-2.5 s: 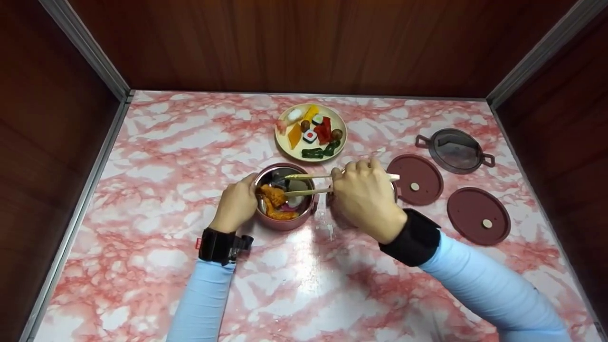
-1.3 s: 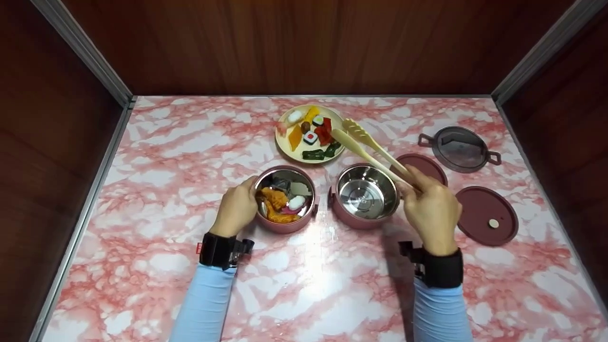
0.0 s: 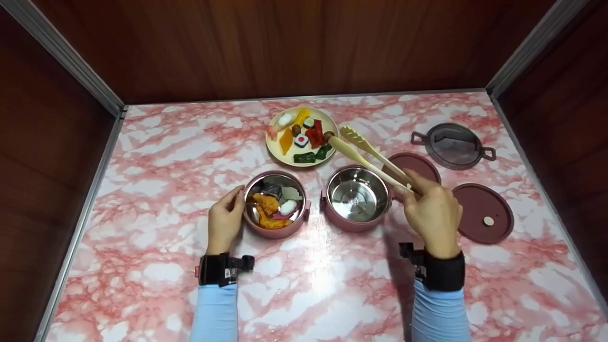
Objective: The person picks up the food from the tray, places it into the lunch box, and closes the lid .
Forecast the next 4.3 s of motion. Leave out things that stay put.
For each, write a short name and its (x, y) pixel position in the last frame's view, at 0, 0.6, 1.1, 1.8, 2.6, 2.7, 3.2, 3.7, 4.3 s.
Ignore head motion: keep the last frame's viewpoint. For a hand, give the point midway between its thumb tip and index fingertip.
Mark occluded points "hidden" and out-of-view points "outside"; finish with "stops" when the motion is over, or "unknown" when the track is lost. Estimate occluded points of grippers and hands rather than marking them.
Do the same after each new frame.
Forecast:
cream kitchen tongs: (373, 161) (355, 143) (335, 131) (332, 136) (333, 139) (332, 143) (313, 190) (322, 191) (299, 191)
sushi roll with red center: (301, 141) (301, 141) (301, 141) (298, 140) (296, 135) (296, 139) (271, 196) (284, 199) (260, 207)
right hand: (403, 174) (382, 146) (356, 135) (351, 138) (356, 143) (357, 147) (337, 184) (349, 188) (319, 184)

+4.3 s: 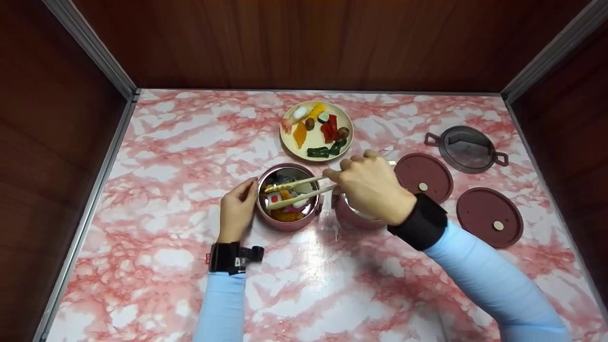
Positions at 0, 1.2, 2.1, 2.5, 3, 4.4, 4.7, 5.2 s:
cream kitchen tongs: (317, 185) (369, 152) (394, 158) (378, 133) (351, 118) (370, 139) (368, 158) (350, 178)
small brown mushroom: (310, 123) (310, 123) (310, 123) (310, 123) (311, 119) (319, 143) (312, 167) (303, 191)
right hand: (338, 180) (401, 158) (424, 165) (404, 137) (366, 118) (396, 134) (391, 151) (374, 172)

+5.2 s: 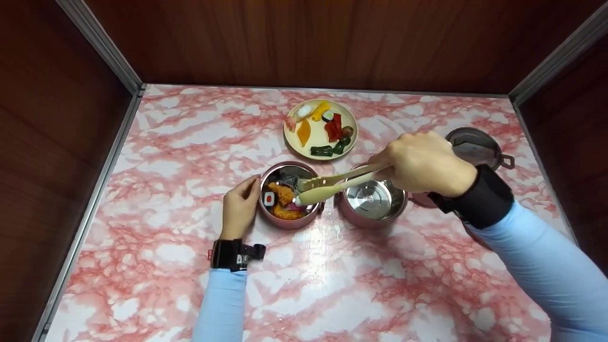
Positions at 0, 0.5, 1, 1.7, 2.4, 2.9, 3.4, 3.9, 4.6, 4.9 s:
cream kitchen tongs: (353, 178) (342, 180) (332, 181) (336, 175) (385, 162) (397, 160) (411, 158) (410, 160) (408, 161) (398, 145)
small brown mushroom: (306, 190) hidden hidden hidden (306, 205) stops
left hand: (266, 175) (266, 175) (266, 175) (265, 175) (266, 175) (264, 175) (263, 168) (358, 190) (352, 184) (353, 184)
right hand: (378, 172) (372, 172) (363, 173) (371, 166) (418, 174) (426, 172) (441, 172) (439, 172) (436, 173) (426, 151)

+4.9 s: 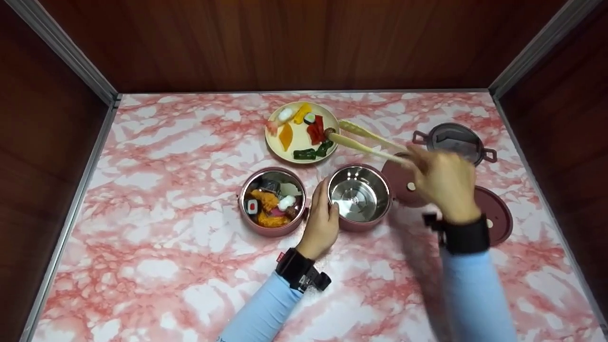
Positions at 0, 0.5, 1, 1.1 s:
cream kitchen tongs: (378, 145) (326, 99) (293, 101) (292, 102)
right hand: (407, 150) (346, 90) (310, 83) (310, 85)

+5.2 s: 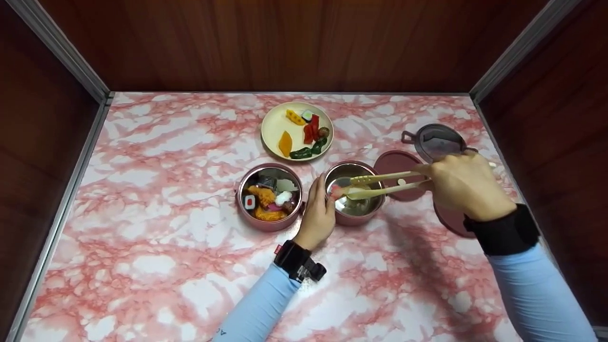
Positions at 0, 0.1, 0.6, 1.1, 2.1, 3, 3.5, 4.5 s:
cream kitchen tongs: (404, 181) (404, 179) (398, 174) (411, 161) (364, 123) (371, 124) (385, 150) (392, 203)
small brown mushroom: (324, 131) (324, 131) (324, 131) (324, 131) (323, 129) (327, 125) (335, 136) (339, 196)
right hand: (423, 176) (425, 175) (419, 174) (430, 159) (379, 121) (388, 125) (409, 153) (414, 202)

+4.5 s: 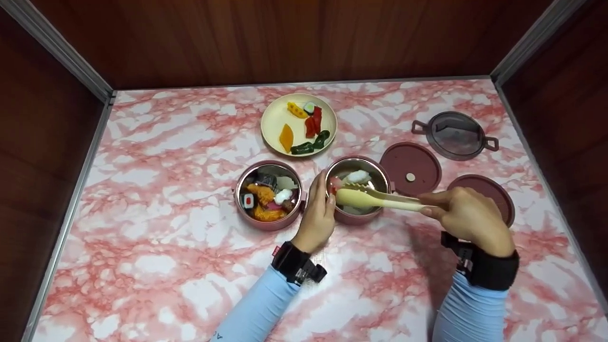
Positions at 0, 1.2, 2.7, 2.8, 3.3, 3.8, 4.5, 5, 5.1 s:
cream kitchen tongs: (397, 201) (408, 161) (353, 117) (353, 118) (362, 115) (400, 146) (415, 206) (411, 187) (407, 184)
red pepper slice: (311, 127) (311, 127) (314, 123) (314, 123) (314, 109) (340, 128) (350, 194) (350, 203) (356, 208)
right hand: (422, 200) (438, 167) (374, 121) (374, 121) (379, 118) (427, 147) (442, 206) (439, 179) (434, 177)

